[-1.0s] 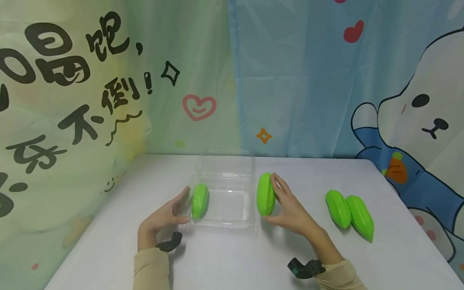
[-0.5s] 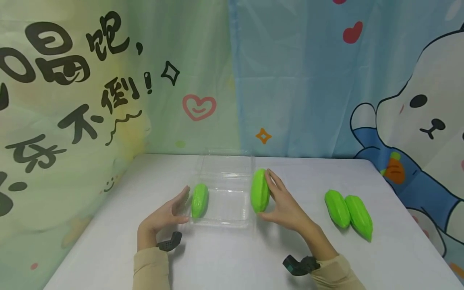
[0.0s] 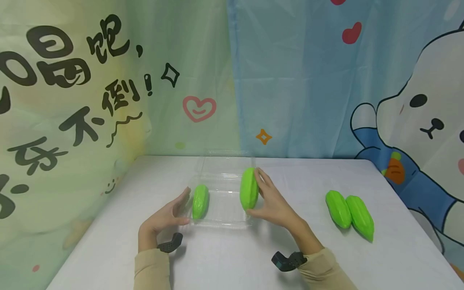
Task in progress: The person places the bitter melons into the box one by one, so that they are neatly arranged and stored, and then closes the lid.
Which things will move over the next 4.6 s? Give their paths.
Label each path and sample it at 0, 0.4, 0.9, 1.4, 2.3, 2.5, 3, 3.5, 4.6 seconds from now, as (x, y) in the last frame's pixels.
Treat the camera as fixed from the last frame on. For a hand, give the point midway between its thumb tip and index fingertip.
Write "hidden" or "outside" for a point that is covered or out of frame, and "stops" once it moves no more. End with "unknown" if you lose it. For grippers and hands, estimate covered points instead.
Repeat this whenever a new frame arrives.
green bitter melon: (249, 189) (240, 187) (231, 188) (224, 187) (218, 191) (217, 192) (214, 196) (214, 199) (214, 201)
right hand: (256, 188) (248, 186) (239, 186) (232, 186) (225, 189) (224, 190) (222, 194) (221, 196) (221, 199)

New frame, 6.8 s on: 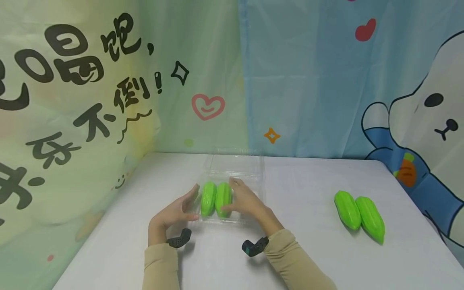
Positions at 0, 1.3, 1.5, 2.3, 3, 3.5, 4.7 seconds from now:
right hand: (231, 192) (259, 193) (266, 195) (297, 198) (327, 193) (344, 196) (345, 205)

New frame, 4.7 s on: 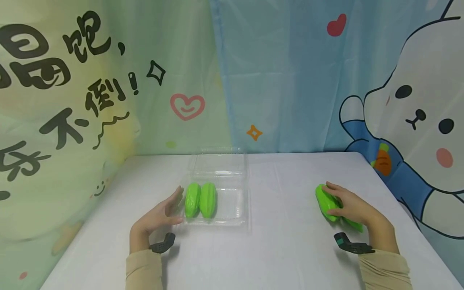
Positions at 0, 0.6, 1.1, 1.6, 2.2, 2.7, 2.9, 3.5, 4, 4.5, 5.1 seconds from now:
green bitter melon: (328, 202) (324, 203) (322, 201) (322, 201) (319, 201) (317, 200) (317, 200) (316, 199) (315, 198) (314, 197) (310, 193)

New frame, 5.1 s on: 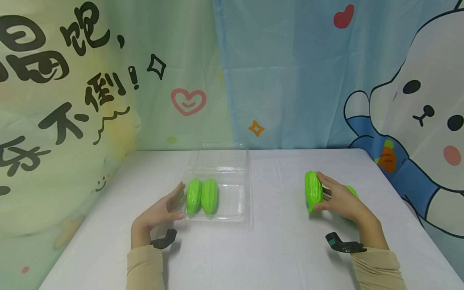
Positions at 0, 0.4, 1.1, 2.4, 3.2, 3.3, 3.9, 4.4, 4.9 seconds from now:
green bitter melon: (313, 191) (307, 189) (297, 188) (277, 194) (266, 195) (264, 194) (253, 198) (254, 194) (246, 190)
right hand: (317, 188) (313, 186) (302, 186) (283, 191) (272, 193) (270, 193) (260, 196) (260, 194) (252, 189)

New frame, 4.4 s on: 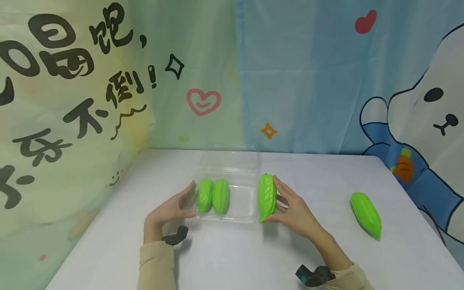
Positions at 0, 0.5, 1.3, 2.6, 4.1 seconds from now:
green bitter melon: (267, 197) (259, 192) (243, 186) (235, 188) (236, 194)
right hand: (274, 196) (265, 190) (250, 184) (242, 186) (242, 192)

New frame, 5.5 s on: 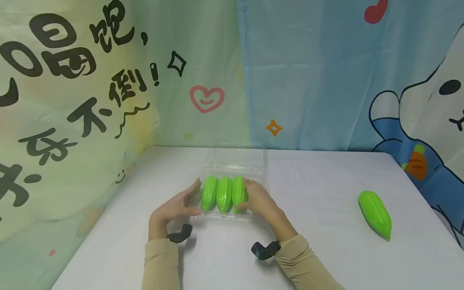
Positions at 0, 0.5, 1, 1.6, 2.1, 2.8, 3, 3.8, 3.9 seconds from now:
right hand: (245, 191) (245, 189) (258, 181) (282, 178) (312, 177) (364, 186) (377, 192) (382, 209) (381, 209)

